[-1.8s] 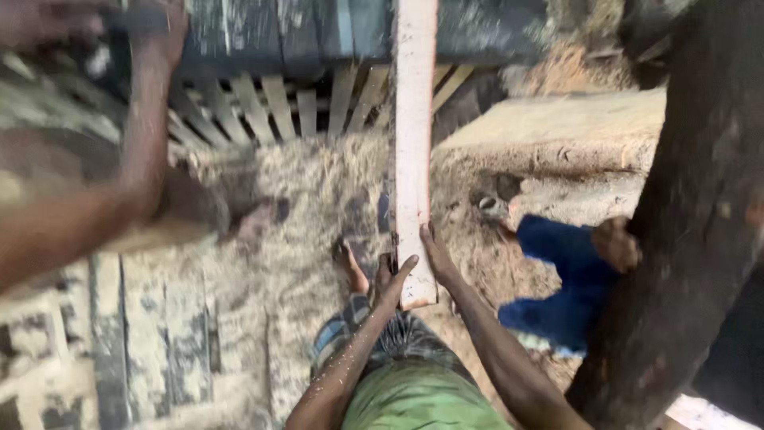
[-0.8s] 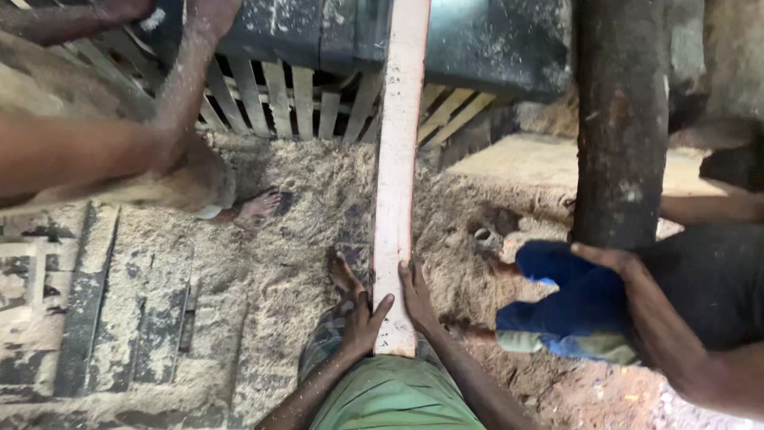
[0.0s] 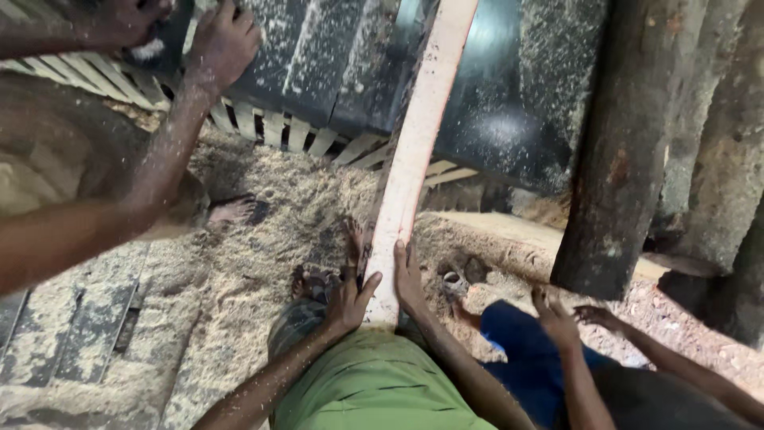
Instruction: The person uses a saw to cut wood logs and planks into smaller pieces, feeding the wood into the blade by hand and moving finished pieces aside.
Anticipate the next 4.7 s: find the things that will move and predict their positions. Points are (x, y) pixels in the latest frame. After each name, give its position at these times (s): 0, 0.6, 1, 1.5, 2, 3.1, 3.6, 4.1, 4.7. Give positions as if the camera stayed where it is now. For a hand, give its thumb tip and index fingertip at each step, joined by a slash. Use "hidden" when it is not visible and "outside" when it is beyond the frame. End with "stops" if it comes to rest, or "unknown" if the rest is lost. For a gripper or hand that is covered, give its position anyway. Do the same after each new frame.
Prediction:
pale sawn plank: (415, 149) (420, 64) (430, 29) outside outside outside outside (512, 66) (396, 202)
left hand: (377, 278)/(357, 258) (373, 221)/(377, 202) (399, 168)/(377, 170) (417, 113)/(394, 94) (420, 66)/(394, 53) (339, 211)/(334, 208) (289, 248)/(285, 249) (302, 234)/(296, 233) (332, 307)/(325, 294)
right hand: (400, 247)/(409, 239) (408, 165)/(416, 161) (425, 128)/(433, 129) (432, 87)/(439, 87) (437, 50)/(442, 44) outside (426, 21)/outside (473, 142)/(511, 127) (363, 289)/(386, 261)

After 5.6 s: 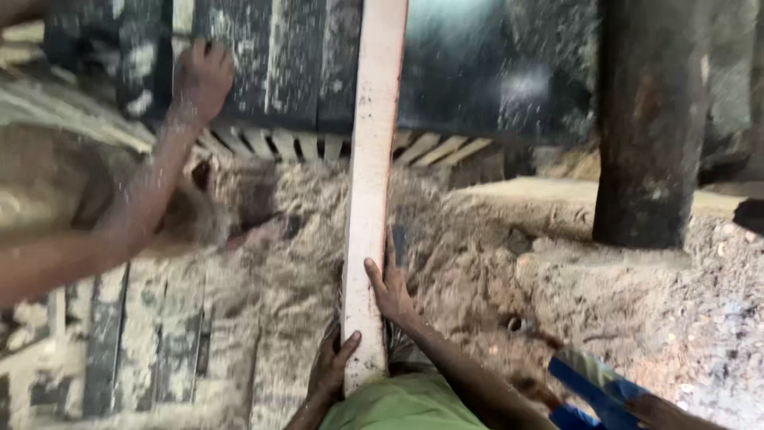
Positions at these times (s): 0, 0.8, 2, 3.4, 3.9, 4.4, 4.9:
pale sawn plank: (372, 179) (368, 4) outside outside hidden hidden hidden
dark bark log with orange marks: (651, 113) (651, 113) (651, 113) (570, 42) (557, 46) (552, 19) (490, 32)
left hand: (356, 329)/(352, 314) (343, 157)/(351, 166) outside (540, 131)/(537, 161) (511, 152)/(535, 162) (504, 120)/(537, 124) (382, 151)/(420, 149)
right hand: (367, 255)/(390, 222) (332, 125)/(383, 98) (435, 52)/(437, 36) (597, 159)/(560, 181) (585, 144)/(545, 168) (588, 105)/(541, 125) (488, 155)/(444, 159)

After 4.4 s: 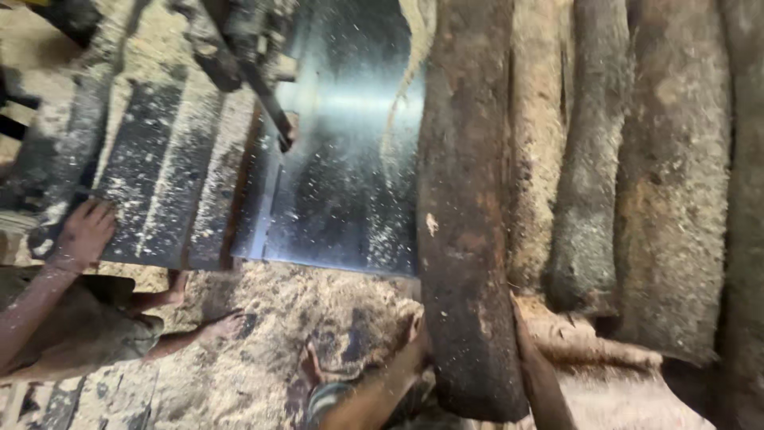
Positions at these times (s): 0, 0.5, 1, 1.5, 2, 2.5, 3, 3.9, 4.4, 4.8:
dark bark log with orange marks: (468, 203) (361, 239) (281, 399) outside outside (292, 424) (289, 359) (308, 255) (283, 223) (286, 234)
left hand: (427, 295)/(465, 300) (303, 320)/(338, 321) outside outside outside outside outside (286, 337)/(316, 335) (284, 289)/(318, 285) (264, 273)/(296, 267)
right hand: (512, 289)/(477, 297) (392, 342)/(364, 331) outside outside outside outside outside (368, 336)/(344, 338) (310, 332)/(352, 298) (295, 284)/(338, 247)

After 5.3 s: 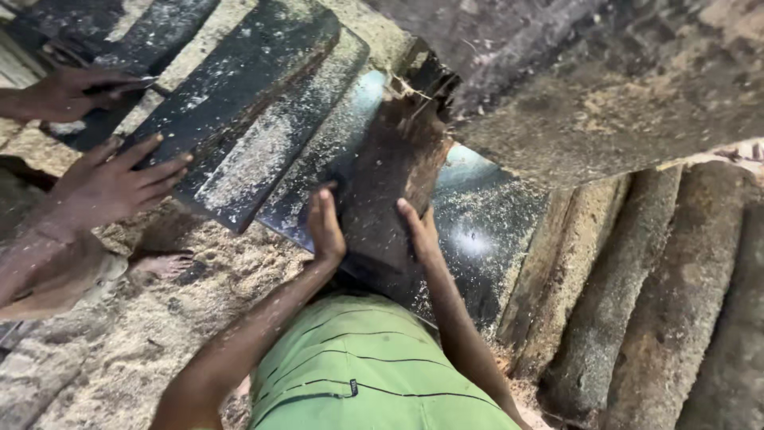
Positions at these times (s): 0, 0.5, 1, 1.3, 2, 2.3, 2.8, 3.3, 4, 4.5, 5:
dark bark log with orange marks: (394, 179) (401, 134) (422, 146) (440, 138) (469, 210) (485, 249) (431, 354) (300, 417) (295, 387) (319, 301) (375, 267)
half log with yellow cut face: hidden hidden hidden hidden (497, 209) (517, 256) (505, 308) stops
left hand: (323, 192)/(333, 184) (337, 160)/(343, 162) (355, 216)/(353, 220) (404, 282)/(394, 277) unknown
right hand: (404, 203)/(421, 197) (429, 179)/(430, 172) (451, 152)/(445, 154) (498, 132)/(493, 143) (502, 262)/(508, 254) (497, 284)/(524, 277) outside outside outside outside/(308, 397) (357, 312)/(393, 292)

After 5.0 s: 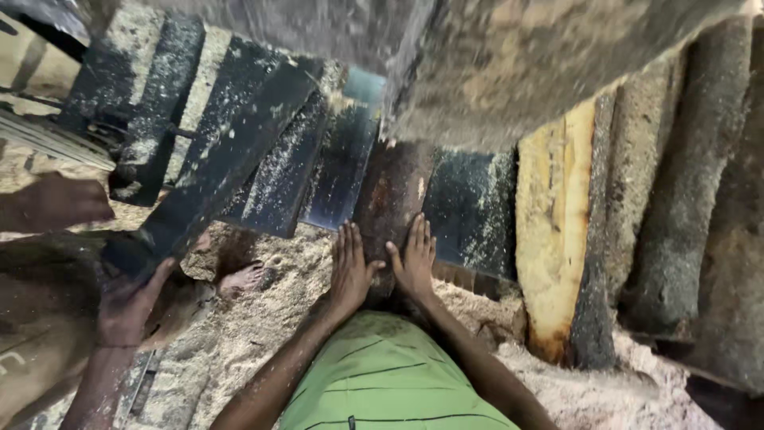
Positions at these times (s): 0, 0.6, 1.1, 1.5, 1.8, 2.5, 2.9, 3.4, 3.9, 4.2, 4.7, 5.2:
dark bark log with orange marks: (392, 197) (405, 200) (432, 44) (456, 60) (456, 60) (327, 336) (275, 379) (311, 244) (355, 145) (354, 165) (373, 86) hidden
half log with yellow cut face: (563, 221) (563, 221) (563, 221) (563, 221) (563, 221) (563, 221) (563, 221) (563, 221) (563, 221) (563, 221) (563, 221) (486, 171)
left hand: (383, 262)/(351, 226) (397, 178)/(379, 166) (347, 257)/(330, 235) (317, 299)/(309, 287) (337, 303)/(329, 286) outside/(260, 414) outside (253, 386)/(243, 358) (321, 266)/(321, 202) (341, 216)/(342, 142) (368, 141)/(366, 107) (464, 257)/(444, 243)
right hand: (389, 244)/(420, 217) (409, 157)/(417, 136) (443, 50)/(466, 45) (428, 197)/(441, 173) (455, 248)/(475, 238) outside/(316, 423) outside/(293, 411) (283, 315)/(324, 285) (331, 223)/(368, 187) (350, 162)/(384, 128) (451, 282)/(451, 273) (531, 289)/(510, 278)

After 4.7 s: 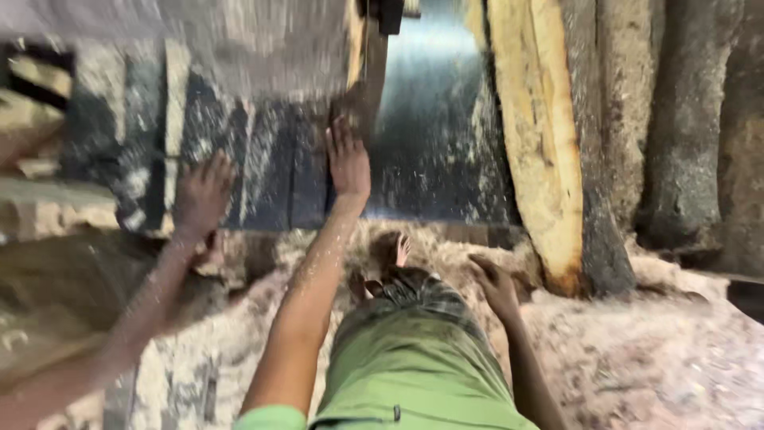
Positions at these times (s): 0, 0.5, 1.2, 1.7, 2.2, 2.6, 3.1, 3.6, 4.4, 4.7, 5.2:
half log with yellow cut face: (547, 137) (526, 146) (491, 172) (416, 263) outside outside outside (351, 362) (345, 220) (344, 181) (336, 108)
left hand: (363, 155)/(351, 125) (478, 243)/(458, 233) (413, 275)/(444, 285) (395, 325)/(411, 319) outside outside outside (341, 422)/(354, 405) (341, 312)/(351, 306) (342, 270)/(352, 265) (335, 191)/(326, 182)
right hand: (477, 268)/(475, 258) (564, 255)/(540, 248) (507, 272)/(493, 283) (458, 284)/(431, 278) outside outside outside/(393, 422) (404, 390)/(389, 376) (403, 277)/(391, 272) (405, 228)/(417, 217) (401, 133)/(405, 130)

